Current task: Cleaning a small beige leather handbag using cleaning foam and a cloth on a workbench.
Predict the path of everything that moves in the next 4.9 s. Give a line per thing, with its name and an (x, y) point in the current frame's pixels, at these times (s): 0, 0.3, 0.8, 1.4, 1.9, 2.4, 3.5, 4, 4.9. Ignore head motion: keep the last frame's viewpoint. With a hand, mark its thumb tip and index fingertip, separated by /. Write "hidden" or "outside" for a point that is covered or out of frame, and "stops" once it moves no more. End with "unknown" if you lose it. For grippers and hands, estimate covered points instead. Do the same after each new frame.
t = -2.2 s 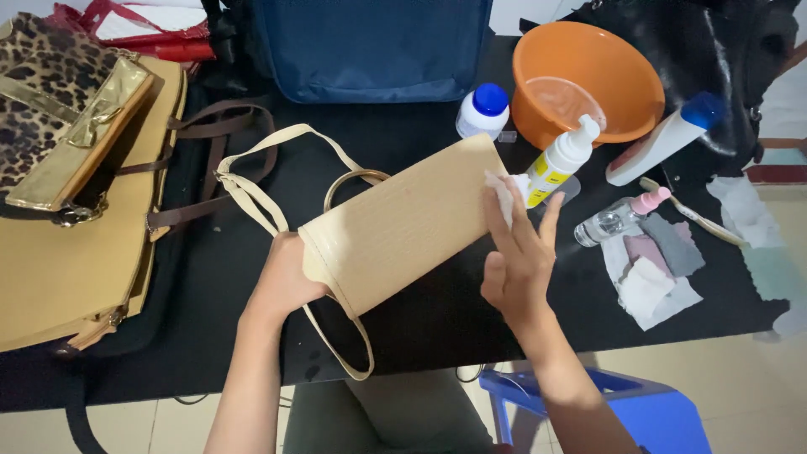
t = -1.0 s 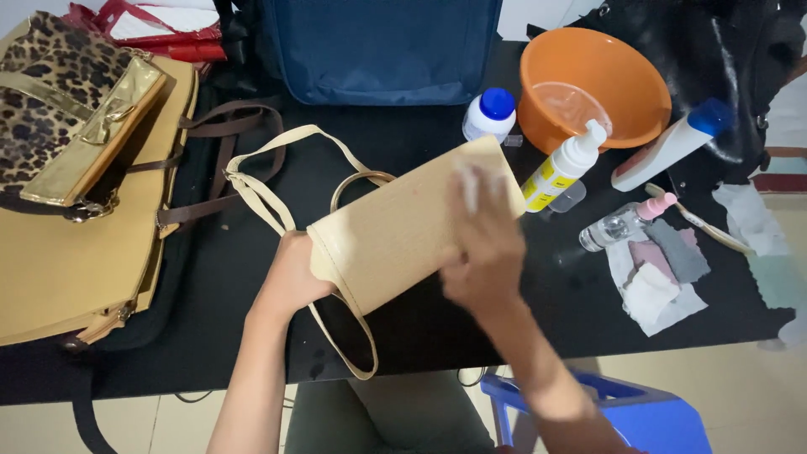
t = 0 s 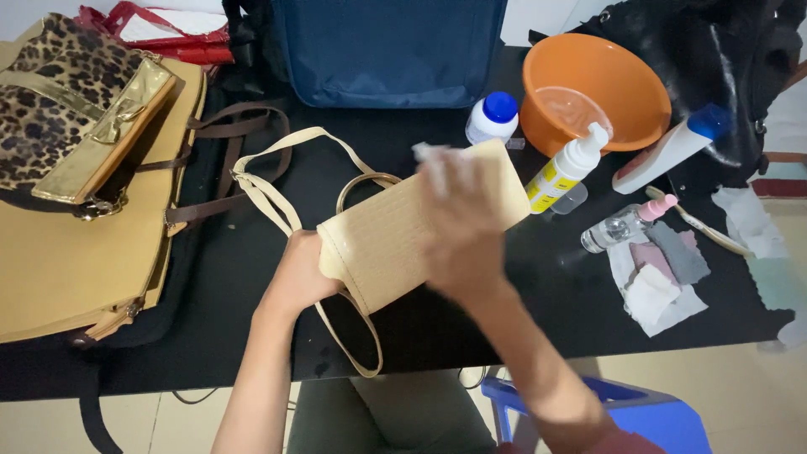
white wipe: (438, 166) (329, 234) (504, 166) (384, 242) (493, 223) (378, 283) (600, 214) (588, 117) (552, 128)
left hand: (345, 272)/(339, 258) (344, 271)/(337, 257) (351, 271)/(347, 260) (345, 264)/(325, 267) (345, 268)/(336, 269) (332, 266)/(315, 264) (332, 272)/(318, 269) (334, 277)/(318, 270) (334, 270)/(329, 265)
right hand: (423, 232)/(417, 171) (315, 345)/(308, 251) (484, 226)/(479, 162) (365, 333)/(361, 243) (477, 292)/(466, 221) (398, 375)/(363, 293) (598, 246)/(666, 192) (589, 100)/(594, 100) (546, 138)/(554, 124)

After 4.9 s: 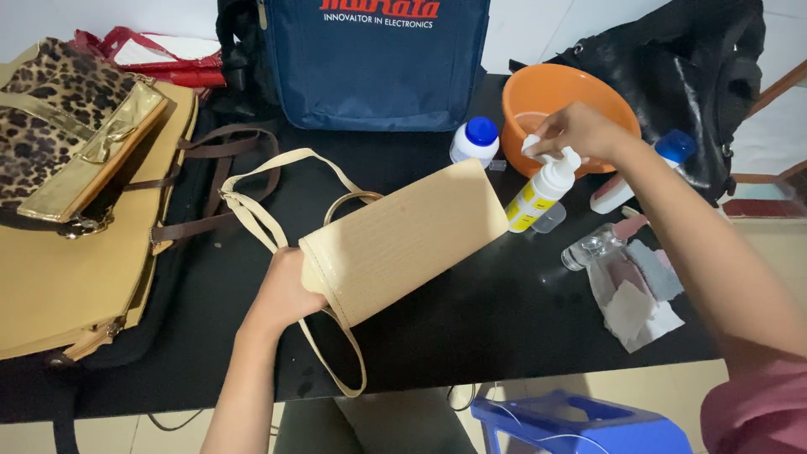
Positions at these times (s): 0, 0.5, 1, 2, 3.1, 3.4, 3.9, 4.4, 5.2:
small beige leather handbag: (402, 241) (403, 243) (390, 251) (404, 241) (411, 229) (414, 234) (414, 234) (406, 255) (412, 255)
grey and mauve cloths: (656, 270) (656, 270) (656, 270) (474, 134) (324, 235) (333, 247) (366, 305) (499, 299) (440, 238)
left hand: (324, 283)/(318, 279) (325, 292)/(308, 283) (339, 288)/(337, 277) (334, 275)/(338, 265) (330, 266)/(310, 273) (332, 263)/(310, 271) (330, 281)/(311, 275) (312, 279)/(345, 228) (385, 232)/(379, 231)
right hand: (529, 156)/(536, 143) (600, 103)/(622, 58) (655, 269)/(666, 247) (510, 126)/(538, 144) (324, 273)/(296, 234) (337, 286)/(308, 257) (375, 338)/(342, 318) (515, 268)/(487, 255) (482, 228)/(487, 171)

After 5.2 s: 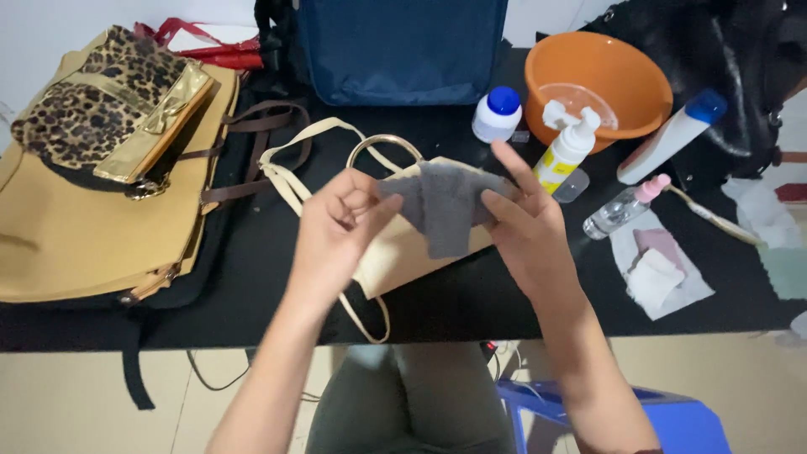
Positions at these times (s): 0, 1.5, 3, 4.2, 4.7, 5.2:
small beige leather handbag: (422, 233) (422, 233) (422, 233) (393, 183) (408, 174) (413, 182)
grey and mauve cloths: (445, 206) (424, 185) (426, 231) (371, 115) (317, 115) (335, 181)
left hand: (395, 201)/(390, 200) (380, 193)/(418, 155) (384, 200)/(382, 161) (371, 249)/(285, 156) (375, 228)/(318, 156) (371, 233)/(341, 171)
right hand: (488, 198)/(495, 144) (495, 208)/(478, 190) (476, 212)/(442, 200) (408, 113)/(383, 83) (345, 145)/(312, 123) (359, 205)/(314, 197)

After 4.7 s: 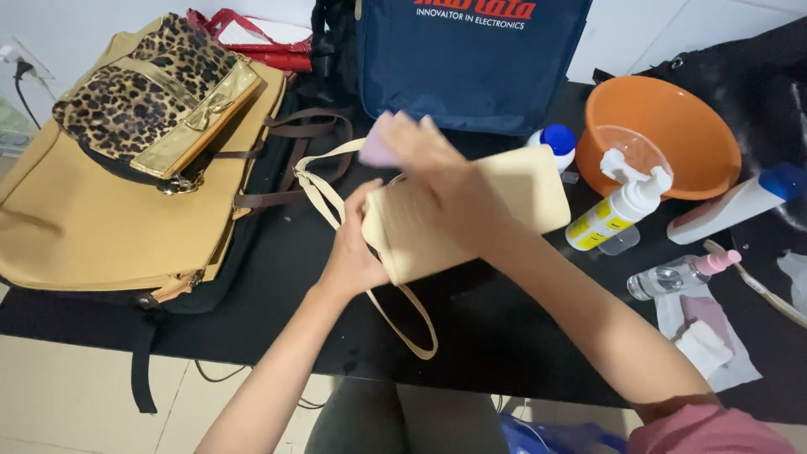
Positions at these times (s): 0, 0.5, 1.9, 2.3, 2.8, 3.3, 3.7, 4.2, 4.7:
small beige leather handbag: (464, 212) (467, 220) (467, 222) (465, 228) (472, 229) stops
grey and mauve cloths: (385, 143) (394, 215) (500, 184) (443, 194) (450, 194) (449, 192) (454, 194) (461, 208) (475, 248)
left hand: (419, 262)/(372, 179) (414, 267)/(390, 196) (412, 267)/(387, 205) (408, 274)/(386, 211) (414, 275)/(387, 211) stops
right hand: (408, 177)/(379, 150) (414, 242)/(370, 230) (532, 206)/(505, 172) (471, 220)/(435, 193) (458, 240)/(423, 200) (453, 236)/(423, 184) (458, 229)/(427, 190) (468, 246)/(431, 211) (497, 277)/(445, 255)

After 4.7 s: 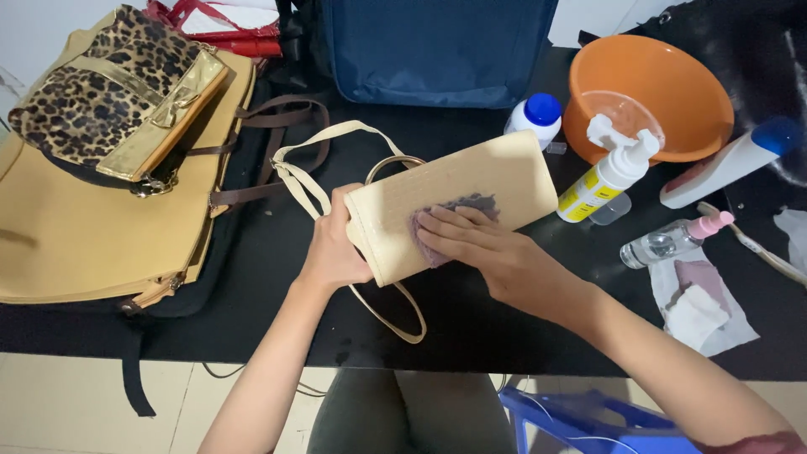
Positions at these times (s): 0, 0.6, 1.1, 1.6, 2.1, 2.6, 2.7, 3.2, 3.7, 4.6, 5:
small beige leather handbag: (450, 206) (454, 214) (451, 211) (450, 223) (453, 232) (451, 230) (450, 229) (450, 225) (446, 209) (448, 216) (451, 221)
grey and mauve cloths: (451, 227) (462, 252) (491, 251) (460, 166) (483, 180) (490, 202) (490, 204) (498, 233) (505, 298) (498, 140) (520, 155)
left hand: (397, 254)/(366, 193) (400, 260)/(372, 201) (397, 258)/(366, 196) (391, 267)/(370, 207) (394, 267)/(383, 210) (392, 264)/(377, 210) (392, 265)/(375, 209) (394, 263)/(372, 203) (398, 257)/(368, 195) stops
right hand: (477, 255)/(419, 237) (472, 277)/(431, 269) (513, 251)/(470, 237) (483, 188)/(447, 165) (491, 215)/(462, 190) (501, 225)/(466, 212) (503, 227)/(467, 216) (511, 256)/(476, 246) (552, 297)/(503, 285) (526, 164)/(493, 137) (532, 183)/(496, 165)

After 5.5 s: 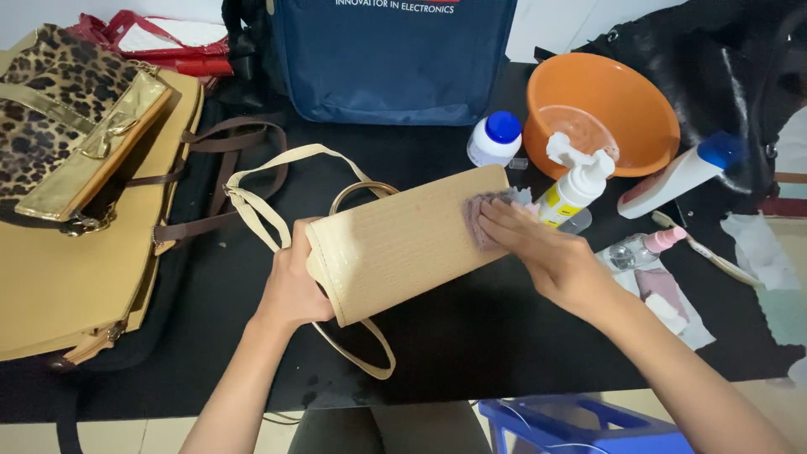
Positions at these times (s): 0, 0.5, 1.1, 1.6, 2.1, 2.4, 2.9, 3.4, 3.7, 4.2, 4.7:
small beige leather handbag: (412, 245) (413, 245) (412, 230) (410, 240) (412, 235) (412, 231) (408, 227) (408, 226) (410, 225) (417, 231) (405, 229)
grey and mauve cloths: (494, 216) (507, 252) (568, 179) (489, 214) (389, 240) (345, 250) (379, 252) (463, 158) (389, 184) (331, 233) (484, 185)
left hand: (355, 292)/(327, 228) (357, 294)/(327, 230) (358, 290)/(316, 235) (362, 300)/(327, 234) (360, 297)/(323, 232) (354, 295)/(318, 234) (351, 287)/(313, 236) stops
right hand: (514, 244)/(477, 228) (533, 280)/(490, 261) (564, 190)/(559, 174) (472, 192)/(482, 210) (364, 225)/(380, 238) (315, 251)/(327, 253) (367, 271)/(381, 277) (442, 139)/(460, 155) (373, 164)/(390, 174) (303, 263)/(312, 269) (454, 170)/(475, 184)

